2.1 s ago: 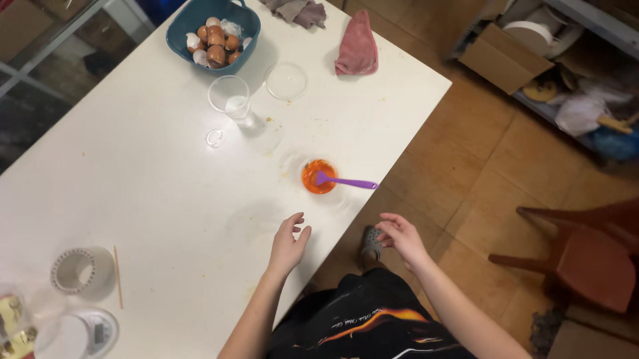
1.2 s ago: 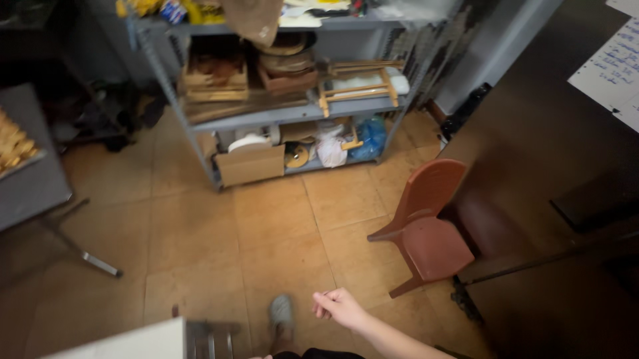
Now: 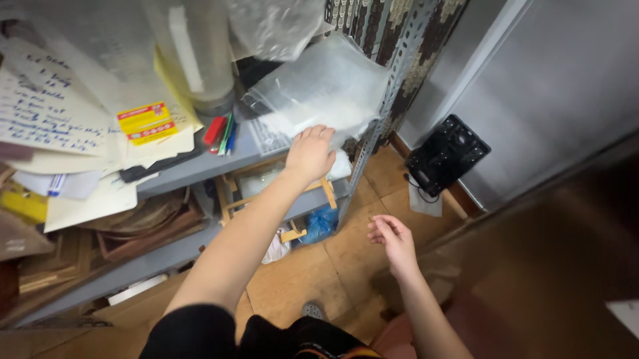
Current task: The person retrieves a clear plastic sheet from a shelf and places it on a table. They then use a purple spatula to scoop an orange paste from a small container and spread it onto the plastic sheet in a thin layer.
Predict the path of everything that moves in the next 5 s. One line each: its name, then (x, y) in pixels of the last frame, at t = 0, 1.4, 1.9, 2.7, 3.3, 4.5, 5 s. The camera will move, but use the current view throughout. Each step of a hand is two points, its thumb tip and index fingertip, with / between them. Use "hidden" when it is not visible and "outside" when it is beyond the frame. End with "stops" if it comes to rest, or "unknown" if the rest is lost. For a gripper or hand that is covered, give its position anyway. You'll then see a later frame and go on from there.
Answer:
clear plastic sheet with white print: (318, 98) (338, 118) (334, 115) (330, 116) (322, 136) (433, 171) (395, 218)
clear plastic sheet with white print: (315, 88) (328, 96) (334, 99) (330, 95) (309, 101) (312, 71) (303, 85)
left hand: (335, 157)/(333, 131) (311, 102)/(310, 72) (307, 127)/(312, 110) (318, 140)/(332, 117) (339, 137)/(341, 123) (325, 113)/(327, 97) (327, 121)/(332, 112)
right hand: (380, 223)/(374, 221) (363, 132)/(385, 124) (358, 128)/(354, 130) (363, 149)/(366, 155) (362, 181)/(366, 184) (573, 288)/(563, 292) (553, 308)/(540, 307)

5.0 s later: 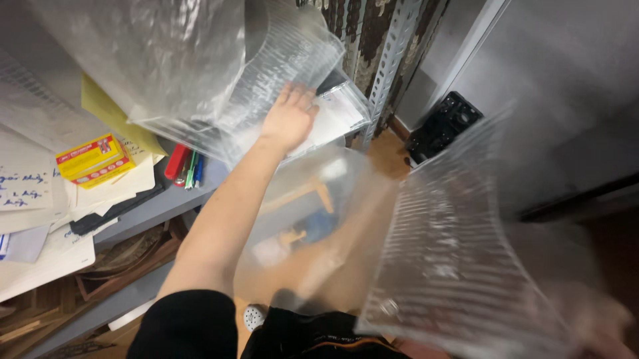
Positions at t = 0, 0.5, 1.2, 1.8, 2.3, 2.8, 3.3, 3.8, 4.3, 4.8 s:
clear plastic sheet with white print: (389, 239) (355, 222) (370, 248) (328, 273) outside outside hidden hidden hidden hidden
clear plastic sheet with white print: (275, 80) (261, 100) (279, 101) (283, 112) (283, 112) hidden hidden hidden hidden hidden
left hand: (308, 119)/(313, 108) (306, 158)/(311, 140) (313, 160)/(308, 116) (293, 248)/(282, 225) outside outside outside unknown
right hand: (594, 351)/(577, 348) (453, 264)/(460, 269) (440, 264)/(452, 270) (357, 277)/(370, 275) (171, 348)/(181, 340) outside outside unknown

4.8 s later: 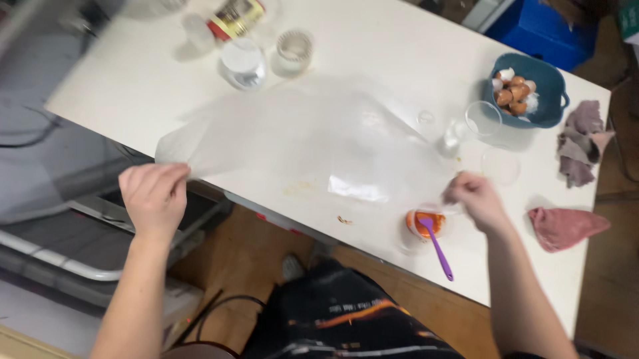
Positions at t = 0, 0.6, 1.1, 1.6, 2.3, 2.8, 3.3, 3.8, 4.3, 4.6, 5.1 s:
clear plastic sheet with white print: (312, 145) (303, 156) (310, 157) stops
purple spatula: (437, 248) (437, 248) (437, 248) (437, 248) (471, 256) (470, 250) (462, 196) (375, 170) (362, 156) (357, 153) (363, 153)
small clear container of orange paste: (425, 222) (425, 222) (425, 222) (425, 222) (425, 222) (439, 229) (407, 178) (345, 153) (328, 136) (339, 123) (343, 120)
left hand: (182, 174)/(185, 174) (234, 206)/(235, 186) (280, 182)/(288, 163) (271, 178)/(278, 165) (366, 224)/(376, 209) (411, 251)/(426, 215) (389, 190)/(383, 164) (334, 166)/(336, 138) (322, 155)/(329, 121) (326, 146)/(345, 105) (326, 150)/(354, 112)
right hand: (453, 192)/(458, 196) (392, 215)/(402, 212) (320, 193)/(339, 173) (390, 248)/(400, 254) (474, 265)/(466, 262) (471, 262)/(454, 251) (444, 210)/(440, 204) (364, 195)/(364, 185) (361, 177)/(361, 170) stops

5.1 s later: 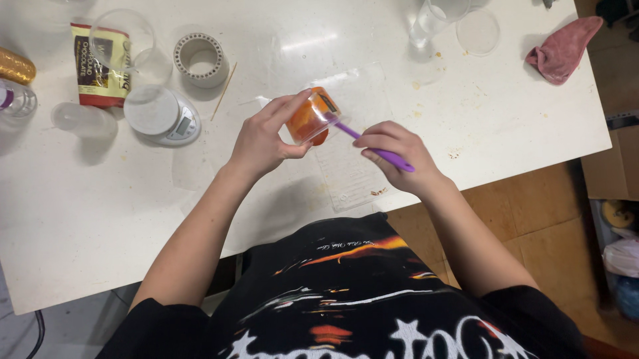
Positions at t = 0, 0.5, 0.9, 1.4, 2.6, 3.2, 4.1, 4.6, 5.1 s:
purple spatula: (367, 144) (369, 154) (356, 160) (358, 164) (363, 166) (349, 173) (360, 153) (359, 158) (363, 154)
small clear container of orange paste: (313, 115) (318, 129) (320, 127) (322, 124) (313, 121) (305, 122) (305, 122) (320, 118) (265, 119)
left hand: (309, 148)/(310, 90) (316, 157)/(320, 107) (319, 157)/(325, 107) (325, 150)/(322, 94) (313, 148)/(308, 106) (303, 129)/(276, 98) (305, 136)/(287, 101) (326, 138)/(298, 108) (273, 133)/(240, 110)
right hand: (362, 156)/(357, 149) (360, 166)/(357, 157) (355, 175)/(350, 164) (361, 181)/(354, 170) (366, 177)/(363, 169) (354, 185)/(347, 174) (370, 162)/(364, 154) (371, 159)/(360, 154) (372, 166)/(365, 159)

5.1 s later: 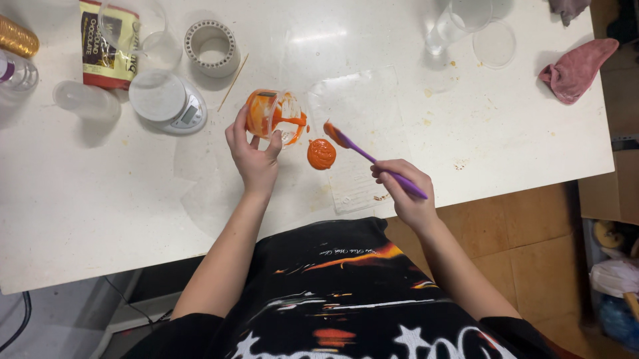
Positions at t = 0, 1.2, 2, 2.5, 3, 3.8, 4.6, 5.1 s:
purple spatula: (376, 163) (370, 167) (343, 176) (367, 166) (374, 136) (375, 133) (378, 150) (378, 153)
small clear container of orange paste: (275, 117) (286, 123) (298, 123) (293, 127) (318, 138) (332, 138) (339, 147) (341, 139)
left hand: (281, 132)/(248, 105) (292, 138)/(265, 106) (283, 123)/(269, 108) (282, 127)/(266, 108) (318, 146)/(298, 119) (323, 150)/(306, 120) (332, 156)/(330, 113) (339, 159)/(338, 101)
right hand: (384, 175)/(377, 167) (373, 176)/(368, 171) (345, 194)/(338, 183) (369, 182)/(365, 171) (384, 134)/(377, 130) (388, 132)/(378, 127) (382, 162)/(374, 155) (381, 168)/(371, 161)

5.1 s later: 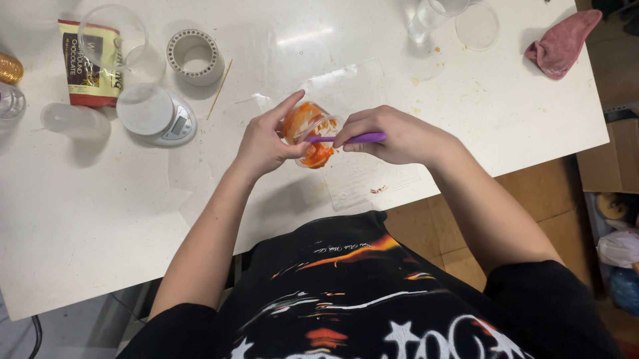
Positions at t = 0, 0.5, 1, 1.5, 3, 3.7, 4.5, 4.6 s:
purple spatula: (341, 140) (357, 154) (364, 160) (372, 151) (374, 163) (373, 165) (384, 154) (374, 154)
small clear container of orange paste: (310, 130) (310, 121) (304, 125) (296, 128) (297, 115) (289, 121) (287, 138) (294, 141)
left hand: (309, 149)/(302, 92) (310, 146)/(312, 92) (308, 151)/(301, 98) (305, 150)/(287, 102) (304, 140)/(281, 85) (301, 143)/(271, 98) (281, 143)/(256, 118) (289, 147)/(266, 120)
right hand: (346, 154)/(336, 148) (364, 168)/(354, 163) (368, 172)/(364, 165) (375, 162)/(371, 159) (389, 172)/(381, 170) (384, 170)/(376, 168) (408, 158)/(393, 155) (392, 161)/(378, 156)

